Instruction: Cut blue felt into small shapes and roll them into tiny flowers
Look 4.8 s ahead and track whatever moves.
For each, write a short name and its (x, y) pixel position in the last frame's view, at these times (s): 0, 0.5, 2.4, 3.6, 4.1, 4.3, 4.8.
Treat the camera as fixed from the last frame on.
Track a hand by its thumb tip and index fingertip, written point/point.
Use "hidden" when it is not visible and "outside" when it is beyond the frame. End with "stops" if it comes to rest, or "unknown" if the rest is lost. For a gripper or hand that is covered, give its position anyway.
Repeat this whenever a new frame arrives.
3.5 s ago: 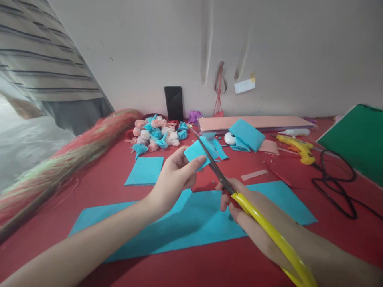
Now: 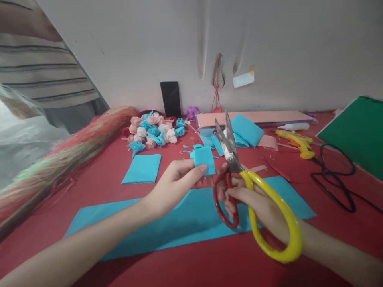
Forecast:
scissors with yellow and red handles: (238, 171) (239, 188) (230, 197) hidden hidden hidden (231, 194)
small folded blue felt piece: (205, 160) (188, 145) (195, 158) (196, 151) (199, 154) (201, 155) (196, 152)
left hand: (207, 166)/(206, 185) (197, 152)/(194, 172) (206, 163)/(201, 195) (196, 154)/(197, 180) (201, 160)/(198, 187) (203, 160)/(200, 186) (195, 155)/(189, 177)
right hand: (223, 188)/(224, 196) (227, 193)/(221, 188) (215, 197)/(212, 199) unknown

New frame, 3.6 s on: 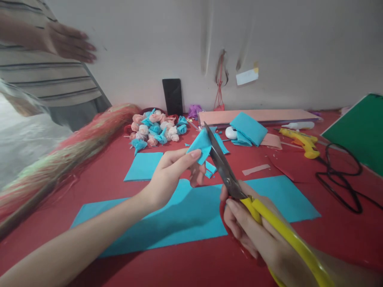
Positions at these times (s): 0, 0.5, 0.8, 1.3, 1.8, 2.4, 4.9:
scissors with yellow and red handles: hidden hidden hidden (237, 192) (236, 192) (255, 155) hidden
small folded blue felt piece: (201, 147) (203, 151) (206, 152) (201, 148) (205, 154) (224, 170) (201, 151)
left hand: (201, 151)/(201, 178) (206, 157)/(203, 184) (208, 157)/(205, 183) (200, 152)/(193, 174) (204, 157)/(195, 178) (213, 176)/(225, 163) (210, 155)/(204, 161)

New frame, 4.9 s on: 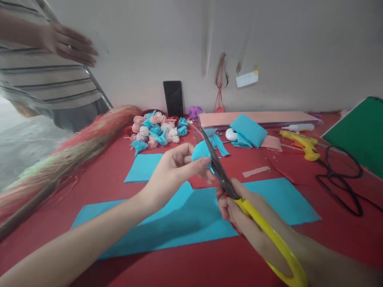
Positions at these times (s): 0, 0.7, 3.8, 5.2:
left hand: (211, 158)/(204, 163) (213, 160)/(208, 162) (202, 157)/(193, 160) (201, 154)/(196, 146)

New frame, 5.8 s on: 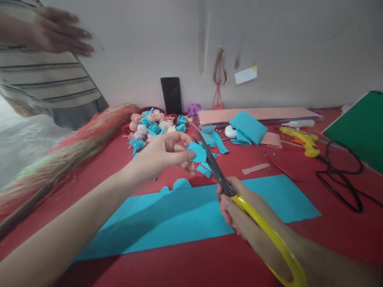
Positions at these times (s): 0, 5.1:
small folded blue felt piece: (197, 152) (206, 160)
left hand: (199, 157)/(192, 146) (203, 154)/(205, 155)

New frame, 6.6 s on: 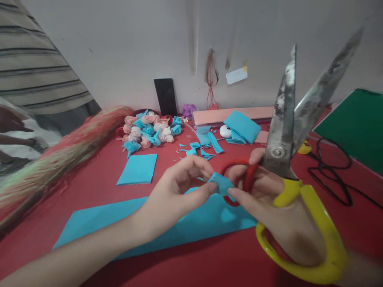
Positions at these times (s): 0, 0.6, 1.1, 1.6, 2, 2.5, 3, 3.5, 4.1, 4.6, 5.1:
scissors with yellow and red handles: (282, 175) (251, 178) (254, 170) (253, 171) (252, 175) (251, 176) (250, 176) (243, 172) (239, 171) (236, 159) (246, 161)
small folded blue felt piece: (221, 184) (207, 170) (177, 162) (186, 170) (188, 172) (189, 173) (189, 172) (192, 165) (195, 166) (201, 171) (214, 181)
left hand: (217, 184)/(212, 180) (208, 173)/(200, 150) (181, 161)/(173, 153) (187, 173)/(170, 148) (190, 175)/(179, 153) (190, 176)/(182, 158) (194, 174)/(184, 156) (194, 170)/(185, 151) (195, 164)/(186, 148) (204, 169)/(202, 157) (215, 182)/(210, 171)
right hand: (226, 187)/(243, 167) (229, 179)/(229, 164) (255, 166)/(239, 160) (262, 169)/(242, 162) (266, 170)/(242, 164) (270, 171)/(242, 167) (268, 170)/(239, 167) (251, 168)/(233, 168) (245, 172)/(228, 168) (214, 178)/(224, 167) (217, 186)/(228, 164)

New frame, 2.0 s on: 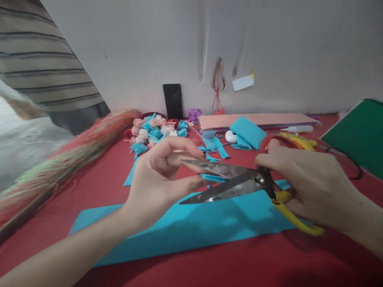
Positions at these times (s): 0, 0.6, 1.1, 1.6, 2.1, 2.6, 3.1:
scissors with yellow and red handles: (267, 183) (266, 184) (265, 183) (256, 179) (251, 177) (250, 166) (261, 169)
small folded blue felt piece: (212, 178) (212, 178) (212, 178) (209, 170) (209, 171) (216, 176) (228, 186)
left hand: (212, 180)/(203, 159) (212, 182)/(206, 164) (216, 180)/(207, 162) (210, 175)/(203, 156) (210, 169)/(200, 153) (218, 175)/(217, 163) (230, 188)/(225, 177)
right hand: (281, 178)/(258, 171) (285, 179)/(257, 175) (283, 178)/(254, 174) (264, 175)/(246, 175) (258, 179)/(240, 174) (229, 183)/(237, 174) (232, 192)/(242, 170)

